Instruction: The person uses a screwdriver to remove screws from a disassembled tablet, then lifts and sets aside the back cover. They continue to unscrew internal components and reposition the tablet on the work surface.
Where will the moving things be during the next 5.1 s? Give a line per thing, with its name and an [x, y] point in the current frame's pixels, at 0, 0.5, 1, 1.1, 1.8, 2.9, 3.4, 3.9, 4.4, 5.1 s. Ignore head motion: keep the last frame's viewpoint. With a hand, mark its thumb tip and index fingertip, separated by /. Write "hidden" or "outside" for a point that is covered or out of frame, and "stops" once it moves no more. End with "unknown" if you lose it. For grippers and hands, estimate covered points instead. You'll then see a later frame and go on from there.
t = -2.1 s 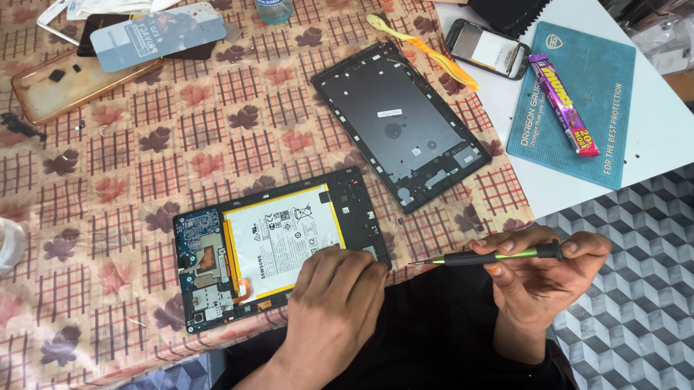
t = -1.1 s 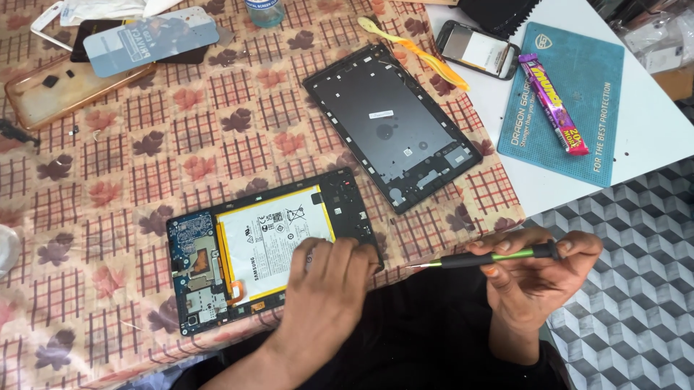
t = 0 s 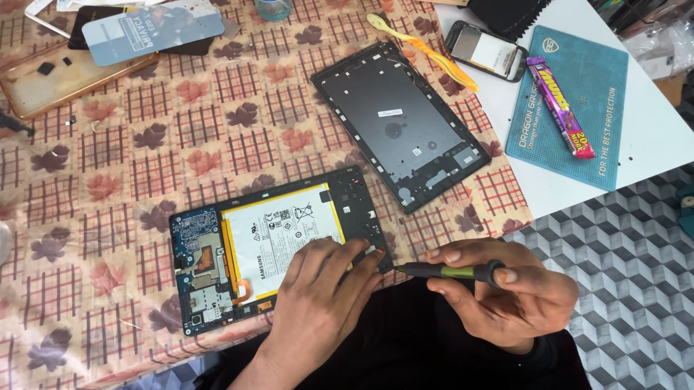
black and green screwdriver: [452, 271] [434, 259] [453, 273] [469, 273] [531, 250] [511, 254] [514, 261] [431, 323] [425, 310] [378, 307]
opened tablet with white battery: [279, 249] [279, 249] [280, 250] [281, 250] [278, 255] [263, 239] [261, 240] [260, 238] stops
left hand: [377, 282]/[376, 253] [379, 282]/[376, 254] [381, 280]/[379, 267] [380, 282]/[380, 268] [416, 206]/[420, 172] [345, 303]/[319, 269] [329, 321]/[328, 292] [325, 321]/[321, 294] [336, 322]/[320, 288] [347, 318]/[321, 267]
right hand: [439, 283]/[500, 259] [413, 276]/[472, 245] [450, 286]/[491, 268] [473, 283]/[526, 263] [535, 256]/[601, 252] [519, 259]/[579, 249] [518, 266]/[581, 252] [438, 331]/[501, 328] [424, 317]/[488, 309] [394, 317]/[398, 316]

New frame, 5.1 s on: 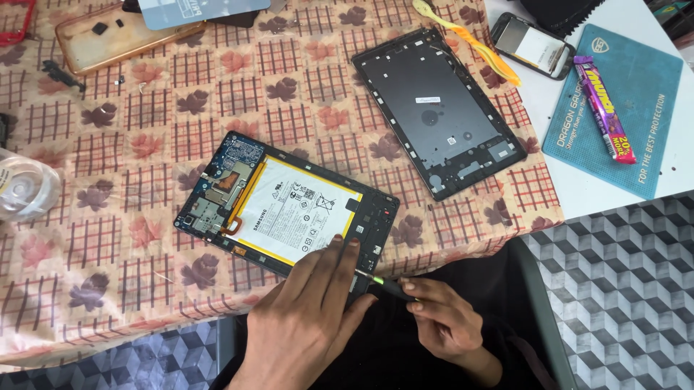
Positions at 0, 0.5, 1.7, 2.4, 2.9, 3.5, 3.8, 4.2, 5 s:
black and green screwdriver: [399, 290] [431, 281] [456, 250] [617, 104] [517, 98] [534, 99] [538, 99] [531, 97] [523, 101]
opened tablet with white battery: [286, 212] [284, 211] [279, 211] [285, 215] [285, 213] [295, 215] [297, 215] [298, 212] [316, 214]
black plastic speaker module: [371, 237] [371, 237] [401, 261] [505, 140] [455, 138] [428, 154] [439, 149] stops
left hand: [369, 296]/[348, 244] [368, 295]/[349, 243] [344, 300]/[351, 284] [366, 317]/[342, 240] [368, 312]/[344, 239] [401, 279]/[343, 229] [300, 261]/[287, 230] [245, 262]/[224, 221] [261, 277]/[243, 251]
right hand: [414, 302]/[419, 300] [444, 298]/[452, 294] [470, 274]/[458, 279] [547, 182]/[546, 149] [496, 179]/[483, 117] [457, 186]/[499, 112] [447, 192]/[507, 112] [438, 212]/[505, 111] [454, 178]/[497, 111]

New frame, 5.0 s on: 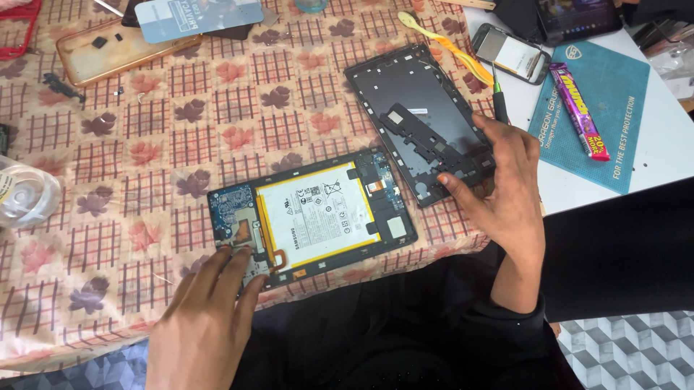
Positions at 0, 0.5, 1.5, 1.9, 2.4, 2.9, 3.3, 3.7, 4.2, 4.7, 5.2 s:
opened tablet with white battery: [310, 218] [314, 220] [316, 226] [315, 234] [302, 225] [305, 222] [305, 222] [306, 222] [308, 219] [310, 216] [306, 206]
left hand: [257, 280]/[240, 254] [239, 281]/[243, 253] [268, 326]/[259, 277] [268, 338]/[257, 304] [232, 297]/[221, 244] [250, 284]/[249, 250] [245, 274]/[238, 239] [238, 287]/[237, 242] [235, 274]/[241, 234] [235, 274]/[241, 238] [239, 232]/[233, 208]
right hand: [440, 182]/[477, 118] [443, 177]/[475, 122] [443, 177]/[473, 124] [442, 176]/[473, 125] [447, 174]/[477, 124] [455, 172]/[481, 124] [456, 173]/[481, 125] [460, 172]/[483, 124] [465, 171]/[482, 126] [465, 171]/[484, 124] [458, 174]/[482, 126]

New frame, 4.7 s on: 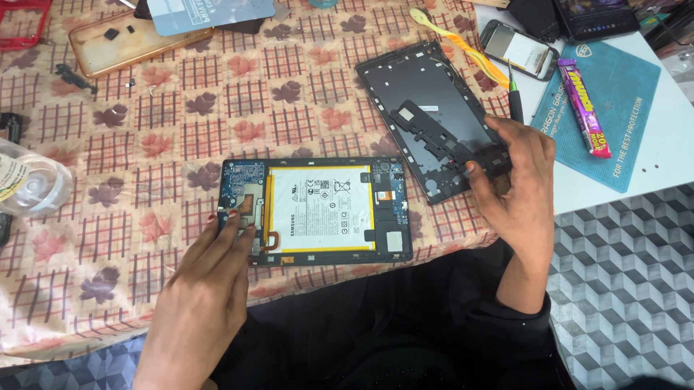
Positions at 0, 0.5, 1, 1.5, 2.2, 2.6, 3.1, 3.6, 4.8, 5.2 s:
black and green screwdriver: [515, 107] [513, 108] [515, 108] [514, 109] [521, 106] [518, 106] [519, 109] [519, 109] [524, 111] [550, 112]
opened tablet with white battery: [314, 212] [311, 202] [312, 201] [313, 216] [291, 195] [291, 193] [260, 201] [261, 203] [269, 220] [278, 219]
left hand: [240, 270]/[246, 234] [245, 228]/[239, 204] [295, 254]/[254, 211] [276, 278]/[230, 209] [177, 221]/[141, 206] [383, 297]/[378, 241] [262, 278]/[235, 286] [335, 283]/[299, 207] [318, 275]/[303, 210] [333, 293]/[318, 228]
right hand: [471, 169]/[490, 121] [463, 172]/[489, 123] [461, 172]/[490, 122] [461, 172]/[488, 122] [500, 169]/[506, 116] [502, 173]/[498, 119] [493, 168]/[501, 120] [496, 174]/[519, 116] [515, 185]/[524, 124] [524, 178]/[551, 124]

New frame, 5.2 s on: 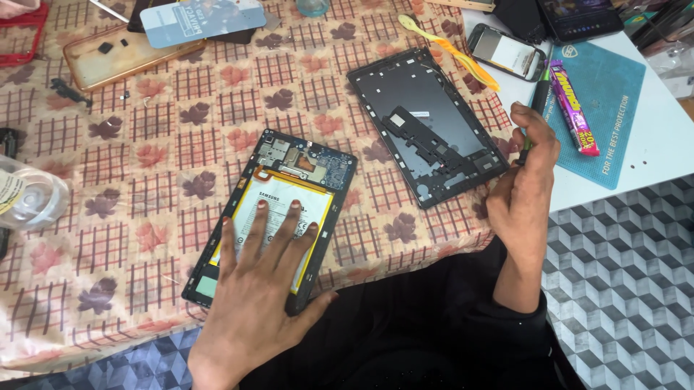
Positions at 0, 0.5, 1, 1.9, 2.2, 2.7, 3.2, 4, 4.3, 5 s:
black and green screwdriver: [537, 110] [510, 144] [378, 180] [376, 131] [380, 127] [372, 114] stops
opened tablet with white battery: [272, 222] [286, 221] stops
left hand: [327, 295]/[311, 231] [344, 294]/[323, 227] [338, 283]/[326, 221] [330, 278]/[323, 221] [330, 278]/[323, 221] unknown
right hand: [515, 177]/[537, 123] [526, 139]/[545, 126] [376, 178]/[399, 163] [379, 112]/[401, 97] [383, 107]/[405, 90] [365, 117]/[388, 88] [356, 118]/[378, 81] [373, 126]/[387, 87] [371, 129]/[391, 82] [359, 137]/[382, 77]

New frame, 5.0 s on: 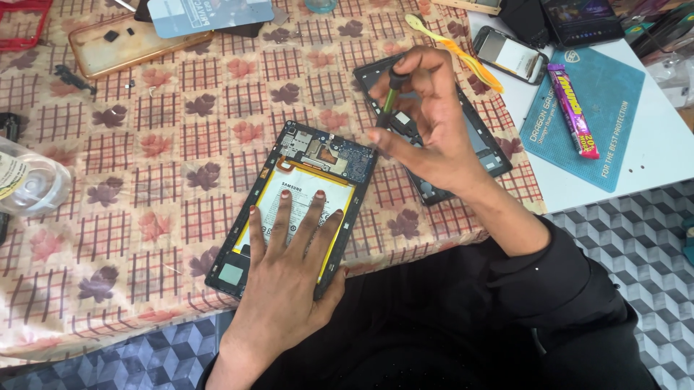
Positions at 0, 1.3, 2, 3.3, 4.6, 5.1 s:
black and green screwdriver: [387, 110] [388, 104] [450, 55] [451, 59] [444, 67] [408, 81]
right hand: [373, 132]/[401, 72] [375, 137]/[406, 65] [435, 69]/[488, 24] [435, 72]/[486, 14] [435, 86]/[442, 61] [410, 111]/[437, 84]

